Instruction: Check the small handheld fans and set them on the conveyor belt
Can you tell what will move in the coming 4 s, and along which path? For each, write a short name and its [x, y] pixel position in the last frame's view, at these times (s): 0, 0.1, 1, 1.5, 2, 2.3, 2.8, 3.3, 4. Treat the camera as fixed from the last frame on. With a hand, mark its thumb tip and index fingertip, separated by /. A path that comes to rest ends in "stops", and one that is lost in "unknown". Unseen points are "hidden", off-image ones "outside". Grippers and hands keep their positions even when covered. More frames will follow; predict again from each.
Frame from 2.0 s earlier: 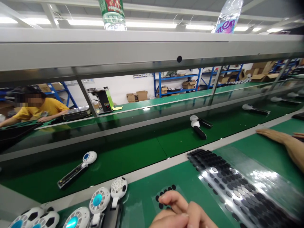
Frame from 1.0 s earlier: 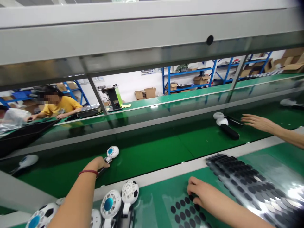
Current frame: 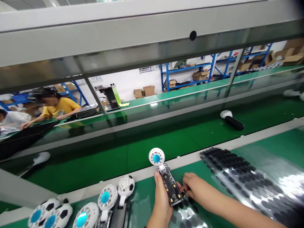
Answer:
white and black handheld fan: [165, 177] [164, 176] [170, 177] [169, 176] [170, 177] [170, 177] [171, 175] [171, 176] [162, 144]
left hand: [157, 171]/[166, 175] [156, 172]/[165, 173] [161, 174]/[162, 168] [161, 174]/[162, 167] [161, 174]/[163, 168] [161, 175]/[163, 168] [162, 176]/[164, 169] [162, 175]/[164, 168] [169, 176]/[172, 171]
right hand: [193, 194]/[187, 194] [194, 197]/[191, 197] [175, 174]/[174, 178] [174, 175]/[174, 179] [174, 176]/[172, 180] [175, 178]/[172, 180] [172, 180]/[169, 164] [171, 179]/[166, 165] [165, 136]/[164, 135]

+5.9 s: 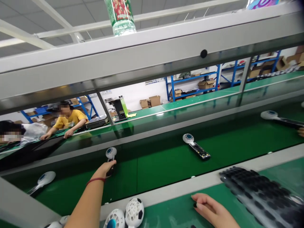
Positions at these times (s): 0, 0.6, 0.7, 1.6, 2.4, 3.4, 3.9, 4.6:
white and black handheld fan: hidden [198, 227] [200, 227] [198, 221] [195, 223] outside [203, 226] [175, 166]
round black sticker: [195, 205] [196, 207] [195, 212] [193, 221] [193, 226] hidden hidden hidden
right hand: [197, 203]/[201, 209] [200, 210]/[204, 219] [200, 214]/[204, 223] [201, 223]/outside [195, 213]/[193, 204] [196, 198]/[195, 206] [196, 198]/[195, 206] [199, 193]/[196, 203]

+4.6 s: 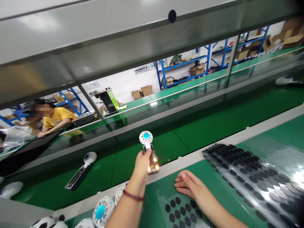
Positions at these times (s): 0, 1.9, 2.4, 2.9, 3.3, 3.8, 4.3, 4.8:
white and black handheld fan: [149, 151] [142, 138] [150, 134] [160, 136] stops
white and black handheld fan: [81, 170] [81, 170] [81, 170] [81, 170] [119, 156] [159, 179] [157, 179] [161, 180]
left hand: [150, 147]/[151, 149] [148, 154]/[151, 146] [156, 151]/[157, 145] [146, 144]/[144, 137] [124, 153]/[125, 155] [163, 170]/[162, 172] [153, 172]/[167, 176] [156, 174]/[160, 167]

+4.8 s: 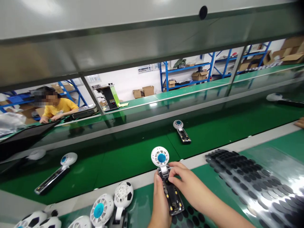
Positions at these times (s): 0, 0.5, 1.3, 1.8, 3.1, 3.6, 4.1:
white and black handheld fan: [166, 180] [167, 178] [168, 181] [170, 185] [155, 144] stops
white and black handheld fan: [56, 173] [56, 173] [56, 173] [56, 173] [104, 157] [145, 159] [157, 175]
left hand: [159, 174]/[162, 167] [158, 173]/[161, 166] [160, 174]/[162, 169] [169, 178]/[166, 173] [105, 159]/[103, 160] [143, 156]/[150, 161] [158, 169]/[158, 169]
right hand: [172, 176]/[173, 182] [172, 178]/[172, 182] [172, 178]/[172, 171] [186, 172]/[182, 172] [183, 205]/[175, 207] [184, 209]/[176, 207] [180, 202]/[182, 203]

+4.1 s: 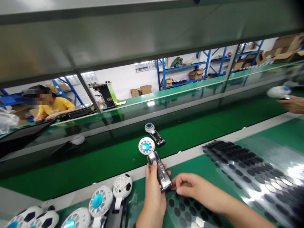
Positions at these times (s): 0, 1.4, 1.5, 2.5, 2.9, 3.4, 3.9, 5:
white and black handheld fan: [155, 163] [174, 179] [177, 180] [180, 182] [179, 182] [176, 180] [166, 163] [158, 128]
white and black handheld fan: [69, 144] [69, 144] [69, 144] [69, 144] [69, 144] [69, 144] [69, 144] [125, 128]
left hand: [156, 161]/[157, 161] [159, 174]/[161, 168] [162, 174]/[162, 169] [165, 175]/[165, 170] [164, 178]/[165, 171] [162, 174]/[164, 171] [163, 158]/[162, 158] [121, 134]/[116, 131]
right hand: [178, 190]/[180, 191] [179, 174]/[182, 182] [179, 174]/[182, 183] [182, 180]/[185, 189] [182, 181]/[184, 190] [177, 176]/[176, 165] [185, 161]/[181, 163] unknown

